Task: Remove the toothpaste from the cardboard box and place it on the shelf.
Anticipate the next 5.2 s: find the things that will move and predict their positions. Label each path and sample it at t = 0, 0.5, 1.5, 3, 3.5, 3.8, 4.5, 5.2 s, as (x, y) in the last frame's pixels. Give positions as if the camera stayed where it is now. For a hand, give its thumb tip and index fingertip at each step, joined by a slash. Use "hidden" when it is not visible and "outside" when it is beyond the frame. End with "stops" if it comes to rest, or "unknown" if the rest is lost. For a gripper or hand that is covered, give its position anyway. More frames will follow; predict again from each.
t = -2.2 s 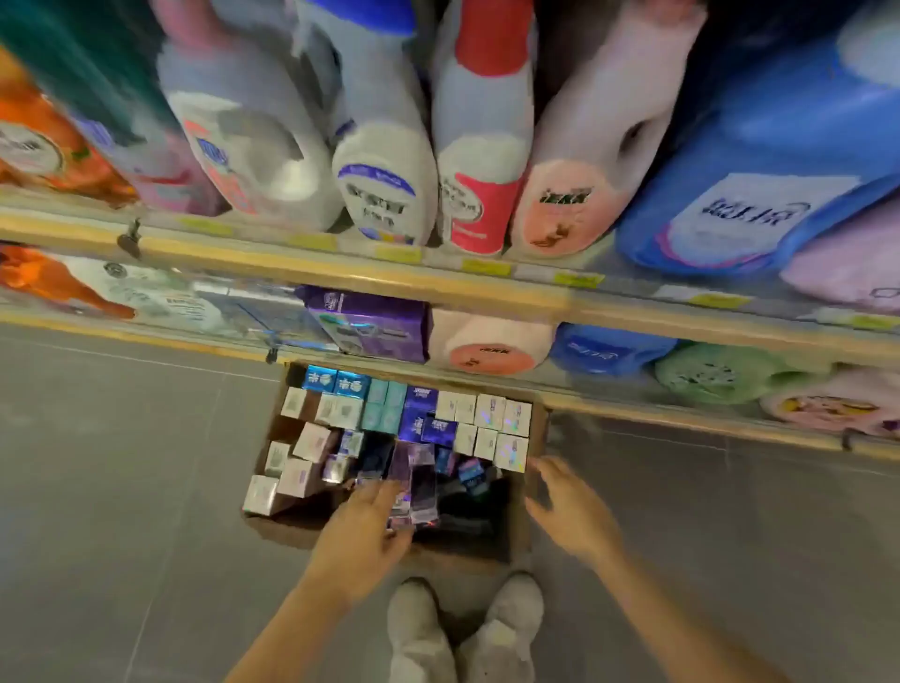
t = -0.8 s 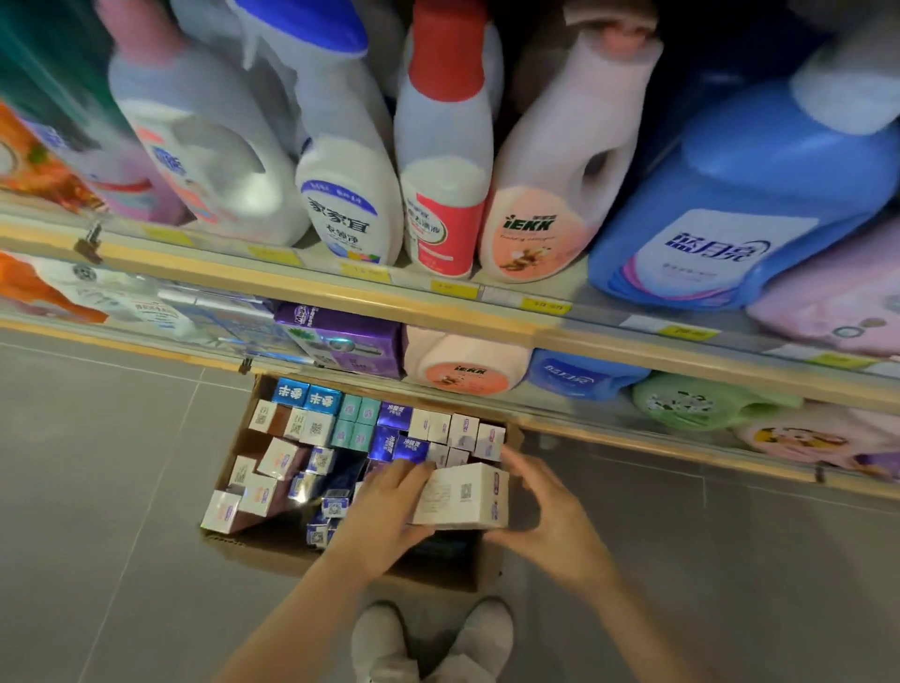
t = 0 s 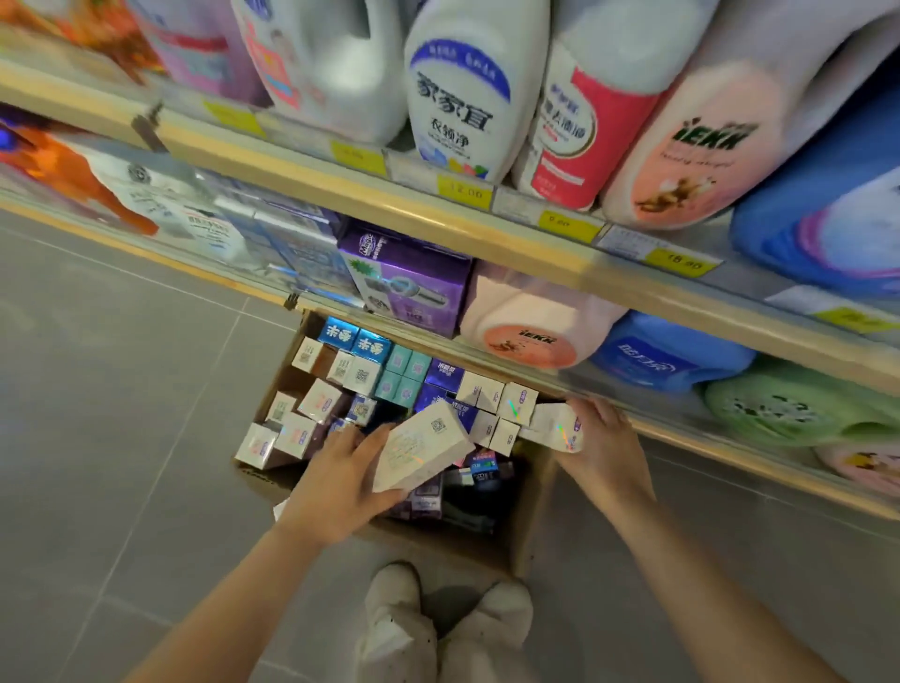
white and blue toothpaste box: (401, 459) outside hidden hidden hidden hidden hidden hidden
white and blue toothpaste box: (553, 427) (517, 497) hidden hidden hidden hidden hidden hidden
left hand: (407, 489)/(389, 418) outside unknown
right hand: (557, 450)/(566, 403) (602, 511)/(620, 400) unknown

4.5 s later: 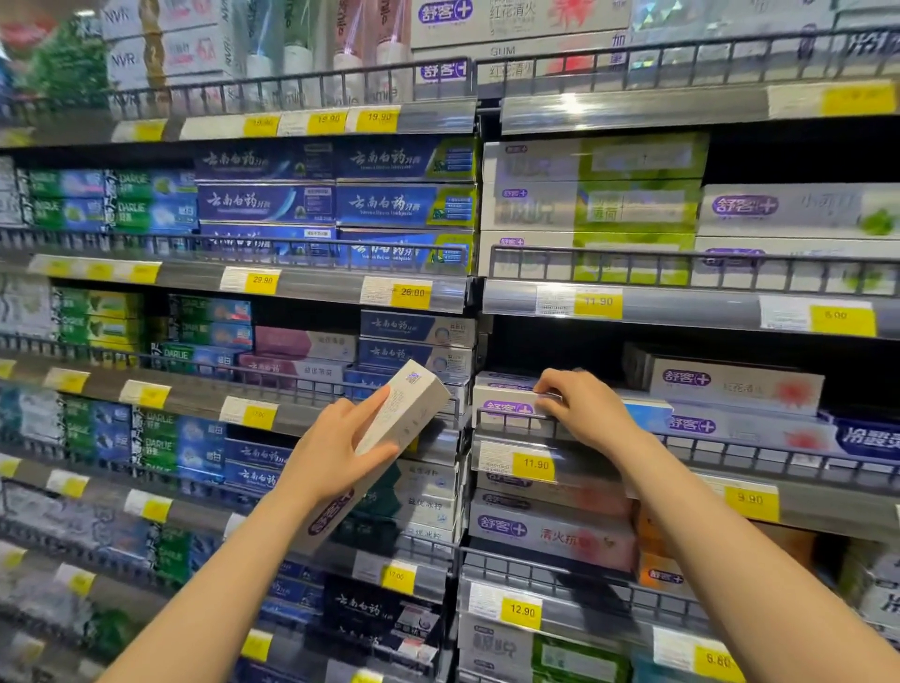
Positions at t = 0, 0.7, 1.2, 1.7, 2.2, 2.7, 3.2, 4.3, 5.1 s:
white and blue toothpaste box: (373, 445) (365, 449) (424, 471) (520, 454) (548, 467) (574, 378) (555, 368) (552, 373) hidden
left hand: (397, 440)/(387, 377) (390, 443)/(382, 378) (456, 465)/(460, 396) (457, 487)/(460, 431) (467, 447)/(469, 433) (465, 397)/(472, 373) (475, 398)/(474, 383) (638, 643)/(623, 605) unknown
right hand: (534, 395)/(536, 391) (525, 396)/(531, 390) (494, 461)/(470, 404) (598, 465)/(588, 411) (571, 516)/(553, 443) (589, 416)/(564, 363) (553, 370)/(552, 372) outside/(755, 660) unknown

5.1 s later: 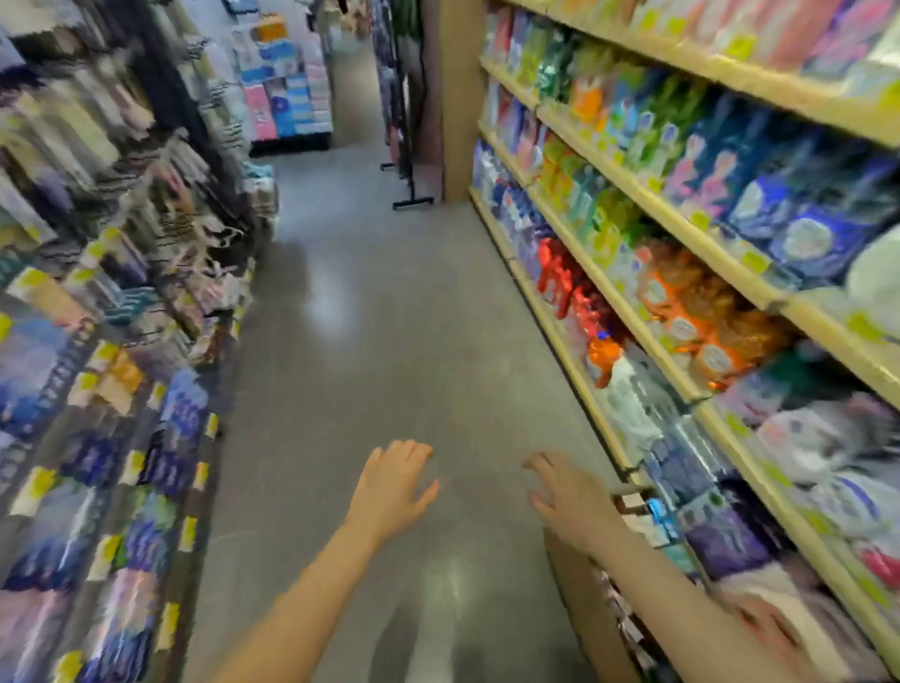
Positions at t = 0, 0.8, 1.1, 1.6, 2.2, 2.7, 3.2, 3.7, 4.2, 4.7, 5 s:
white and blue toothpaste box: hidden (740, 650) (740, 650) (740, 650) (740, 650) (749, 651) (792, 632) (623, 613) (621, 620) (666, 576) (619, 584)
white toothpaste box with red flower: hidden (713, 659) (713, 659) (713, 659) (713, 659) (713, 659) (713, 659) (713, 659) (726, 649) (783, 576) (767, 520)
left hand: (437, 479)/(427, 465) (700, 490)/(702, 482) (762, 529)/(767, 518) (798, 618)/(778, 602) (687, 637)/(676, 630) (675, 651)/(667, 644) (773, 658)/(777, 614) (614, 633)/(617, 606) (618, 633)/(615, 609) (675, 596)/(648, 577) (623, 604)/(592, 544)
right hand: (527, 487)/(521, 455) (820, 650)/(828, 638) outside outside (746, 651)/(753, 621) (745, 668)/(745, 646) (837, 657)/(841, 634) (721, 660)/(734, 642) (719, 648)/(736, 637) (826, 566)/(821, 554) (811, 497)/(806, 506)

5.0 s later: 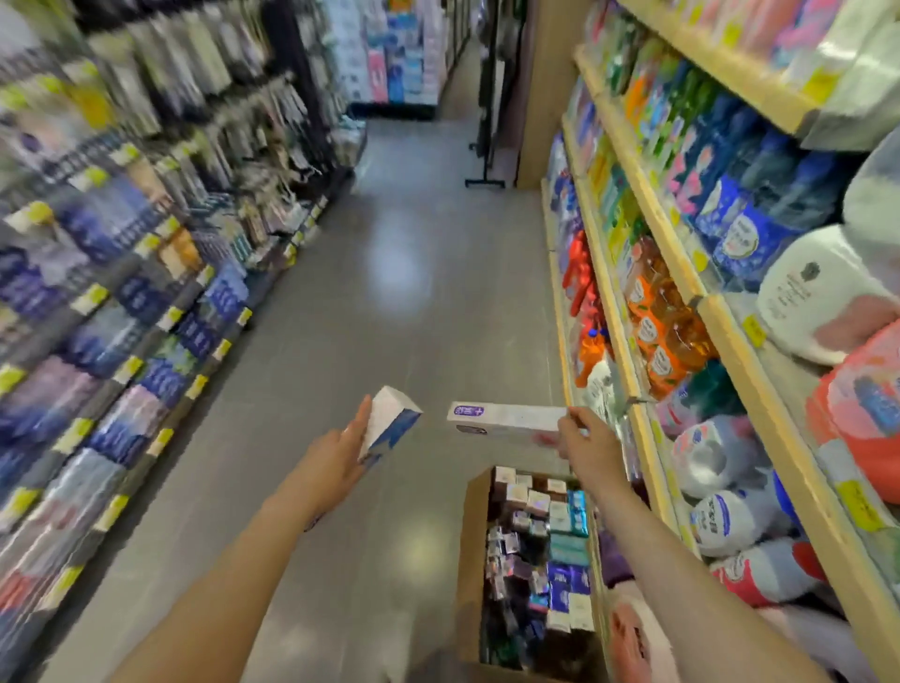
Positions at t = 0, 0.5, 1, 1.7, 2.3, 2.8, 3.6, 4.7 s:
white and blue toothpaste box: (377, 434) (52, 464) outside outside outside outside outside outside
white toothpaste box with red flower: (509, 421) (195, 369) outside outside outside outside outside outside
left hand: (380, 455)/(364, 394) (64, 449)/(50, 390) outside outside outside outside outside outside
right hand: (563, 419)/(553, 424) (264, 319)/(264, 347) outside outside outside outside outside outside

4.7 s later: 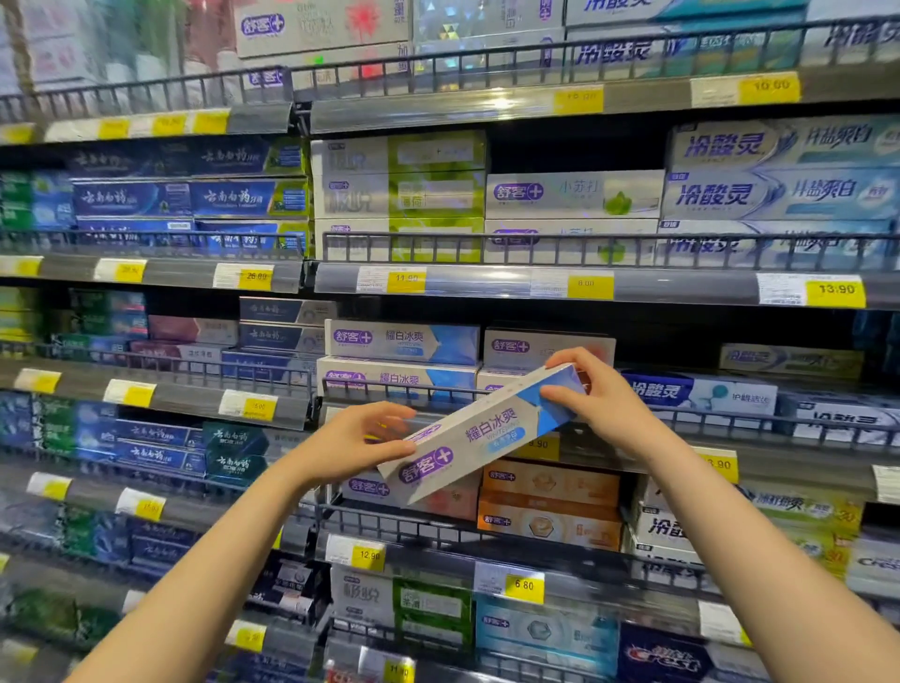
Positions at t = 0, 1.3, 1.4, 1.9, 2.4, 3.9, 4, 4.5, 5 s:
white and blue toothpaste box: (482, 434) (380, 344) (386, 344) (394, 346) (387, 345) hidden hidden hidden hidden
left hand: (421, 444)/(422, 409) (289, 380)/(291, 368) (286, 381)/(290, 368) (288, 381)/(292, 370) (242, 425)/(244, 417) unknown
right hand: (539, 385)/(541, 368) (393, 362)/(380, 331) (399, 363)/(386, 333) (404, 377)/(391, 338) (305, 434)/(302, 407) unknown

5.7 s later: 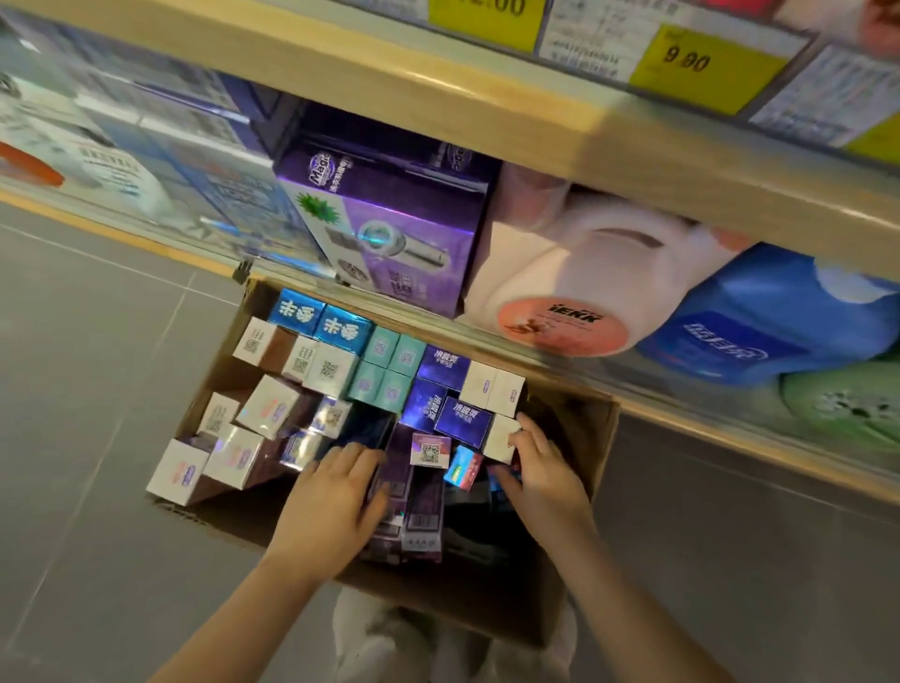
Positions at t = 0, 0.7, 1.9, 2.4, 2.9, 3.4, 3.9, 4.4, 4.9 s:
white toothpaste box with purple logo: (502, 438) (576, 485) (370, 460) hidden hidden hidden hidden hidden hidden
white toothpaste box with purple logo: (505, 393) (505, 393) (514, 414) (448, 556) hidden hidden hidden hidden hidden
left hand: (387, 486)/(385, 466) (534, 526)/(533, 396) (360, 502)/(350, 435) unknown
right hand: (495, 463)/(504, 435) (629, 570)/(662, 451) (511, 440)/(514, 381) unknown

